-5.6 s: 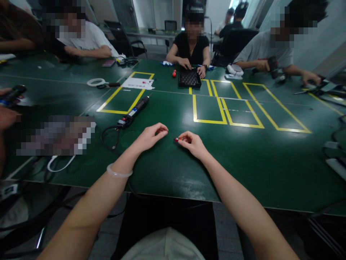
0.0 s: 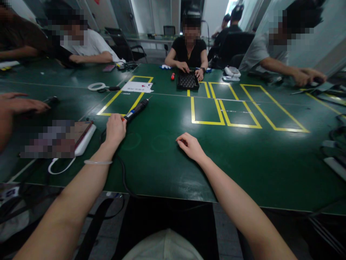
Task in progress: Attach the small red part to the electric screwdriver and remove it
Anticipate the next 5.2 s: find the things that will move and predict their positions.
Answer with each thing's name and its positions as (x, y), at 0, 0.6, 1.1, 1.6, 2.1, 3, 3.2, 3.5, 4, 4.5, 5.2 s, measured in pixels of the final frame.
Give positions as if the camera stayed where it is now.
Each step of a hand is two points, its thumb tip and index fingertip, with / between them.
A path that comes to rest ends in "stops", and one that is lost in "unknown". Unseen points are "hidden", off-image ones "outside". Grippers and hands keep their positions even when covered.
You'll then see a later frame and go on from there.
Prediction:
black corded electric screwdriver: (133, 112) (133, 112) (133, 112) (133, 112) (133, 112) (133, 112) (133, 112) (133, 112) (133, 114) (141, 115) (182, 129)
small red part: (144, 124) (158, 125) (174, 140) (175, 138) (176, 140) (175, 140) (174, 139) (175, 141) (173, 141) (172, 142) (176, 142)
left hand: (125, 121)/(123, 119) (157, 125)/(160, 123) (175, 141)/(175, 139) (175, 144)/(174, 137) (174, 141)/(174, 139) (174, 141)/(175, 139) (173, 139)/(173, 138) (175, 141)/(173, 142) (129, 124)/(121, 123) (141, 128)/(134, 126) (175, 145)/(170, 137)

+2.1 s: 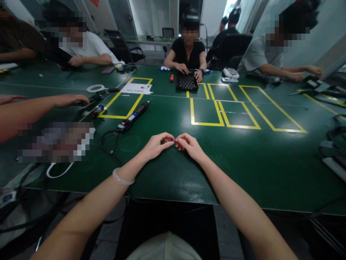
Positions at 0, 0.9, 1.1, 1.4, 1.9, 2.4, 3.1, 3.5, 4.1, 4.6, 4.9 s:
black corded electric screwdriver: (134, 116) (134, 116) (134, 116) (134, 116) (133, 116) (140, 117) (182, 131) (182, 131) (178, 128) (143, 118) (134, 115)
small red part: (176, 142) (175, 141) (174, 141) (175, 142) (173, 142) (172, 143) (176, 144) (175, 144) (166, 136) (133, 128) (125, 126)
left hand: (174, 143)/(174, 141) (174, 143)/(175, 140) (173, 141)/(172, 140) (175, 142)/(173, 143) (129, 126)/(121, 125) (141, 130)/(133, 128) (175, 147)/(170, 138) (176, 147)/(170, 138) (167, 140)/(163, 130) (137, 130)/(129, 123) (130, 127)/(121, 122)
right hand: (177, 139)/(177, 142) (177, 140)/(177, 142) (175, 146)/(177, 140) (175, 145)/(176, 143) (175, 146)/(176, 144) (175, 146)/(176, 145) (177, 146)/(180, 145) stops

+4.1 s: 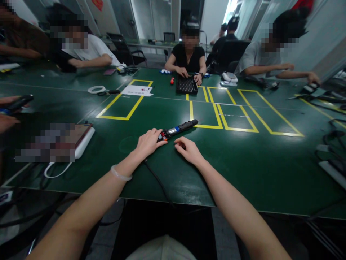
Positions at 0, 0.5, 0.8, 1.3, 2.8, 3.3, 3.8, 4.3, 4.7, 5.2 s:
black corded electric screwdriver: (177, 130) (143, 119) (134, 117) (133, 116) (133, 118) (133, 118) (134, 118) (135, 117) (149, 120) (174, 129)
small red part: (165, 138) (133, 129) (125, 127) hidden (174, 144) (172, 146) stops
left hand: (166, 142)/(162, 132) (137, 131)/(129, 125) (129, 128)/(121, 123) (127, 126)/(124, 124) (173, 145)/(172, 145) (172, 142)/(170, 148) (131, 129)/(119, 124) (134, 130)/(125, 128) (146, 134)/(140, 128) (165, 145)/(162, 136)

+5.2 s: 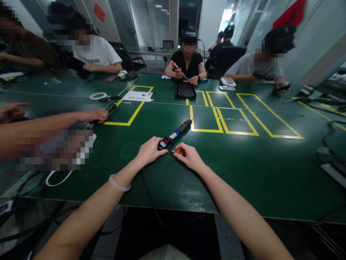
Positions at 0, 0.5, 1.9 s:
black corded electric screwdriver: (175, 134) (181, 137) (184, 138)
left hand: (167, 150)/(163, 141) (171, 154)/(168, 144) (175, 151)/(169, 146)

